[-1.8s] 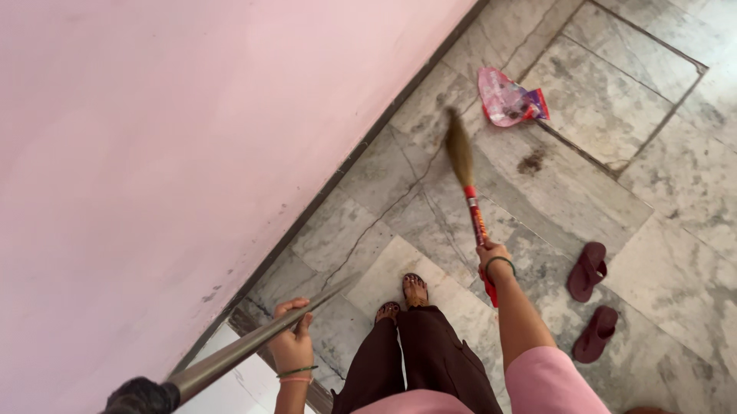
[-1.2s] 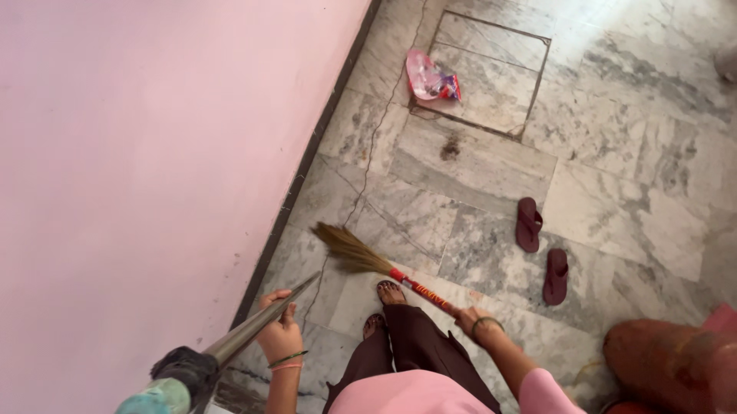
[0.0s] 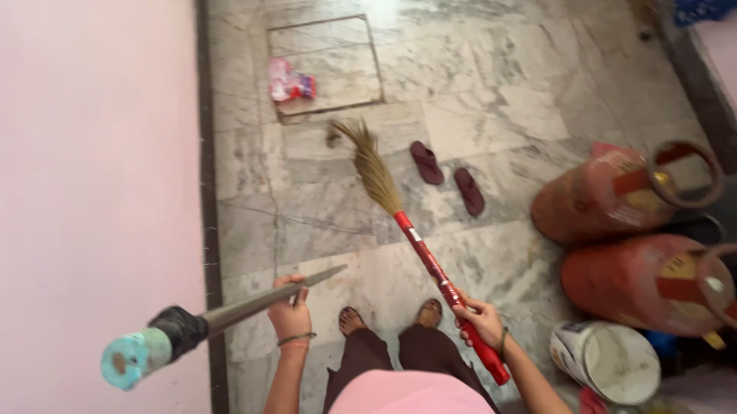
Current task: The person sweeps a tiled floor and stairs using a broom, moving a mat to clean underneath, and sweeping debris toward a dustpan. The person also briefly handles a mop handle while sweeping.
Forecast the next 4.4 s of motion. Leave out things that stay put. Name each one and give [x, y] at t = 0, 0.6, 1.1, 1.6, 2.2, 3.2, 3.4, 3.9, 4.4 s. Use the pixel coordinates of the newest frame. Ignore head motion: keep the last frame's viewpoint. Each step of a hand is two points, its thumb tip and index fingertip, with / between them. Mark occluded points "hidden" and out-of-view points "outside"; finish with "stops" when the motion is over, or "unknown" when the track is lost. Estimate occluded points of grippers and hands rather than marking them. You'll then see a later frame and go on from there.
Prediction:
grass broom with red handle: [412, 236] [521, 221] [537, 140] [548, 118] [536, 116] [578, 61] [584, 17] outside outside
metal mop handle with teal tip: [236, 313] [383, 208] [394, 63] [389, 11] [395, 8] outside outside outside outside
left hand: [305, 283]/[298, 276] [400, 210]/[399, 199] [413, 109]/[414, 94] [412, 66]/[412, 51] [411, 77]/[413, 63] outside outside outside outside
right hand: [454, 307]/[452, 300] [538, 301]/[541, 310] [538, 189]/[535, 197] [545, 162]/[541, 170] [535, 159]/[531, 168] [588, 85]/[583, 92] [598, 39]/[592, 46] outside outside

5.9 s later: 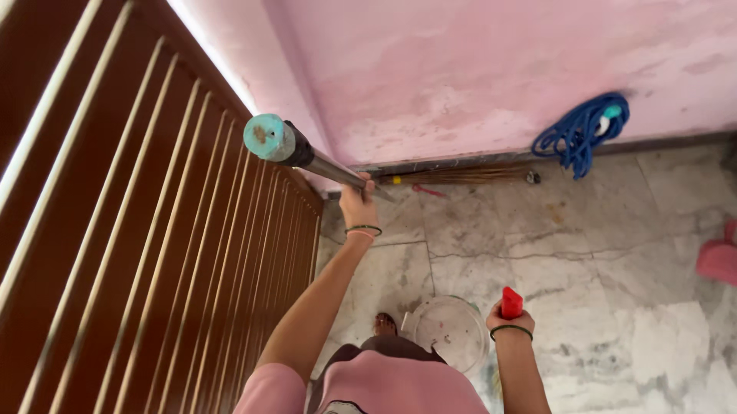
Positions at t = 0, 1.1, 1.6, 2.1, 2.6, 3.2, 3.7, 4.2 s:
grass broom with red handle: [510, 306] [473, 287] [480, 291] [508, 365] outside outside outside outside
metal mop handle with teal tip: [328, 169] [315, 91] [301, 81] [363, 161] [363, 161] [363, 161] hidden hidden
left hand: [367, 183]/[364, 178] [338, 96]/[330, 104] [333, 95]/[331, 111] [407, 236]/[411, 237] [441, 339]/[439, 341] [526, 374]/[524, 372] [681, 407]/[674, 407] outside
right hand: [518, 304]/[516, 298] [483, 282]/[475, 276] [486, 300]/[481, 291] [500, 381]/[494, 371] outside outside outside outside

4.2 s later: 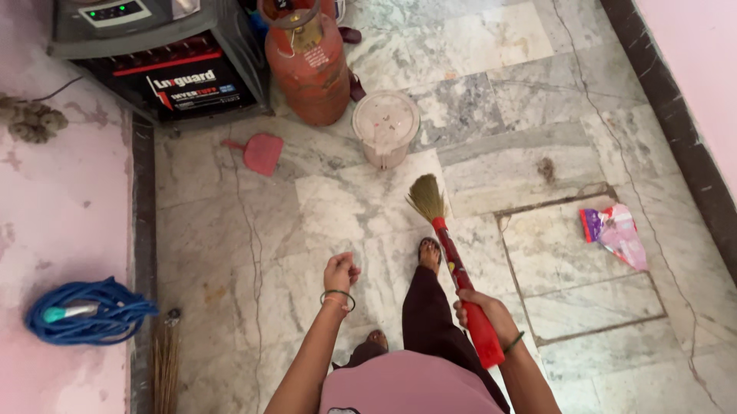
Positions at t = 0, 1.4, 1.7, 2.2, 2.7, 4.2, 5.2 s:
grass broom with red handle: [453, 259] outside outside outside outside [387, 85] [415, 81]
left hand: [348, 257]/[350, 256] [357, 62]/[359, 65] [381, 55]/[381, 58] [387, 53]/[388, 56] [392, 9]/[392, 12] [423, 141]/[420, 141] [448, 174]/[448, 173]
right hand: [463, 293]/[457, 295] outside outside outside outside [449, 63]/[428, 62] [441, 83]/[439, 82]

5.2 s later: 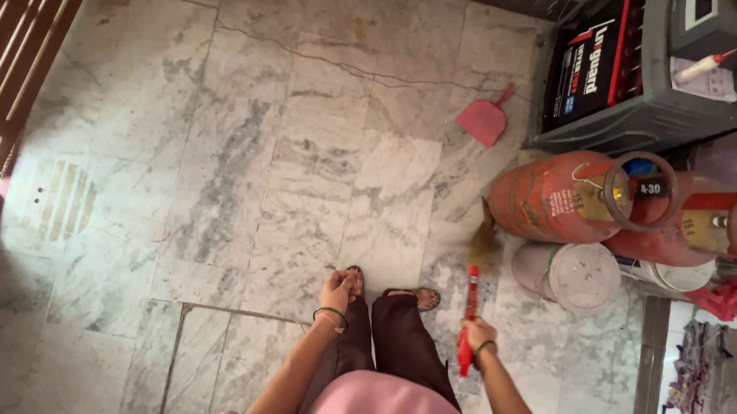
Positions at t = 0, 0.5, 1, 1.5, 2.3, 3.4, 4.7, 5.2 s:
grass broom with red handle: [473, 287] [413, 247] [424, 304] [389, 243] outside [449, 387] outside [496, 287]
left hand: [352, 275]/[354, 276] [342, 276]/[345, 276] [334, 283]/[336, 282] [314, 328]/[315, 323] outside outside outside outside
right hand: [459, 316]/[461, 315] [427, 319]/[430, 299] [440, 342]/[435, 334] [441, 294]/[441, 287] [465, 389]/[450, 382] [495, 395]/[488, 386] [594, 385]/[571, 391] [565, 310]/[562, 301]

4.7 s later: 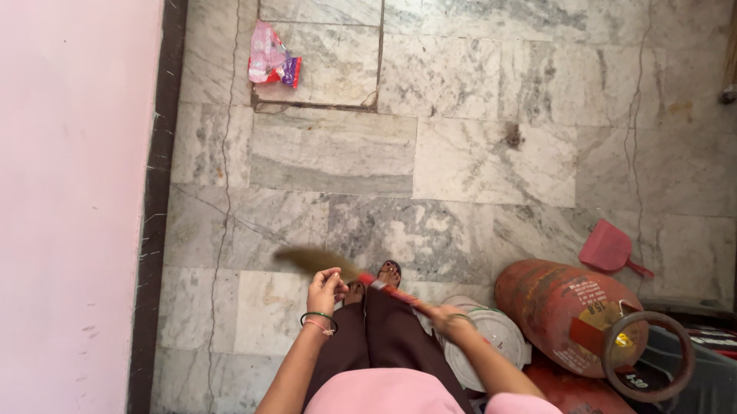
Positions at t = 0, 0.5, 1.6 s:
grass broom with red handle: [374, 284] [538, 186] [335, 168]
left hand: [335, 276]/[338, 273] [333, 275]/[336, 273] [225, 262]/[230, 259]
right hand: [432, 319]/[415, 301] [524, 261]/[526, 264] [339, 205]/[345, 211]

